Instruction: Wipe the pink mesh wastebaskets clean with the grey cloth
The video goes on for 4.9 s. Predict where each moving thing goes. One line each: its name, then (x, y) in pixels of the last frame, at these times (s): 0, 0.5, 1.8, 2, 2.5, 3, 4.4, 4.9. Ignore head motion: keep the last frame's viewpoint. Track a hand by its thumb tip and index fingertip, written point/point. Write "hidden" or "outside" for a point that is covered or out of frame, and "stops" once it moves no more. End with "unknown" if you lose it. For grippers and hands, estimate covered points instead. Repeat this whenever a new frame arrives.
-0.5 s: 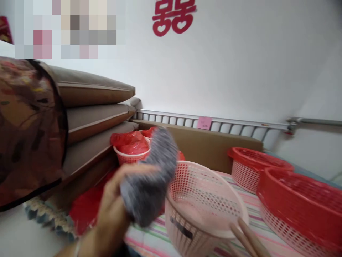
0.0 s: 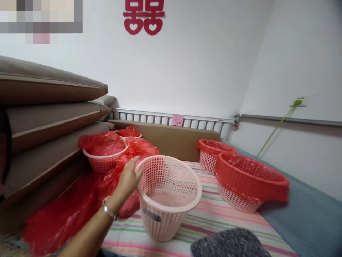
pink mesh wastebasket: (167, 196) (181, 217) (203, 247) (178, 233) (169, 228) hidden (161, 235) (161, 233)
grey cloth: hidden hidden (237, 227) (186, 187) (203, 203) (194, 192) (180, 188) (204, 236)
left hand: (144, 173)/(144, 160) (153, 204)/(159, 181) (163, 236)/(172, 207) (165, 198)/(176, 183) (156, 182)/(158, 182) unknown

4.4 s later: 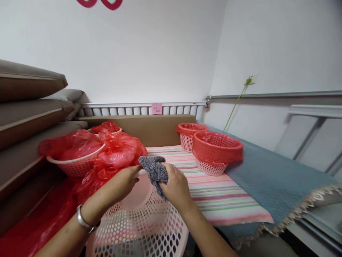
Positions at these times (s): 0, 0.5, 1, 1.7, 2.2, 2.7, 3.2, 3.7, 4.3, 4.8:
pink mesh wastebasket: (139, 218) (140, 215) (150, 216) (142, 211) (145, 214) (143, 209) (153, 199) (151, 185) (154, 180) (153, 180)
grey cloth: (155, 171) (182, 205) (162, 173) (183, 195) (164, 182) (184, 195) (193, 209) hidden hidden (147, 185)
left hand: (139, 178)/(151, 164) (131, 184)/(137, 171) (141, 186)/(151, 170) (133, 194)/(138, 180) (136, 196)/(148, 181) (133, 200)/(141, 186) (133, 202)/(138, 189) (131, 185)/(131, 174) (135, 193)/(140, 193) (134, 193)/(139, 189)
right hand: (161, 179)/(160, 165) (180, 201)/(183, 197) (175, 180)/(169, 167) (180, 197)/(185, 189) (176, 193)/(171, 175) (181, 198)/(187, 190) (187, 206)/(188, 201) unknown

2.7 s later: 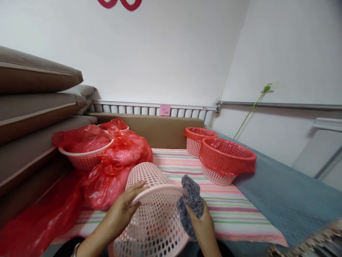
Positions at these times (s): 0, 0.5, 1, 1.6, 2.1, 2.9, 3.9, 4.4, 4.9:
pink mesh wastebasket: (150, 211) (160, 202) (157, 187) (159, 182) (158, 182) (164, 186) (167, 195) (166, 190) (162, 191)
grey cloth: (190, 202) (199, 217) hidden hidden (151, 186) (166, 182) (152, 211) (172, 186) (153, 190)
left hand: (140, 200)/(149, 187) (140, 203)/(145, 190) (137, 184)/(137, 173) (139, 193)/(143, 193) (139, 192)/(143, 188) (142, 199)/(144, 194) (141, 206)/(147, 206) (141, 201)/(143, 204) (136, 198)/(137, 204)
right hand: (188, 204)/(193, 196) (194, 214)/(194, 209) unknown

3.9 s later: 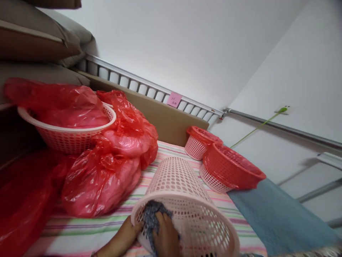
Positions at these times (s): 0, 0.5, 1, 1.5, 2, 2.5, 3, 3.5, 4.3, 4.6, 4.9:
pink mesh wastebasket: (181, 207) (181, 200) (176, 202) (174, 201) (175, 194) (169, 197) (172, 194) (171, 191) (183, 202) (183, 197) (177, 200)
grey cloth: (153, 218) (176, 189) (155, 192) (149, 199) (165, 183) (143, 211) (151, 185) (159, 180) (159, 198) (172, 187) (167, 188)
left hand: (148, 219)/(149, 214) (147, 211)/(147, 212) (141, 206)/(139, 211) (139, 204)/(136, 214) (140, 204)/(141, 209) (136, 200)/(136, 208) (138, 202)/(138, 212) (135, 194)/(137, 196) (148, 214)/(148, 219) (146, 212)/(147, 214) (140, 200)/(139, 211)
right hand: (160, 230)/(156, 213) (162, 177)/(163, 175) (156, 200)/(156, 190) (154, 204)/(153, 193) (160, 174)/(161, 173) (148, 218)/(145, 205) (157, 183)/(156, 180) (156, 176)/(158, 173) (163, 194)/(162, 188) (162, 179)/(165, 176) unknown

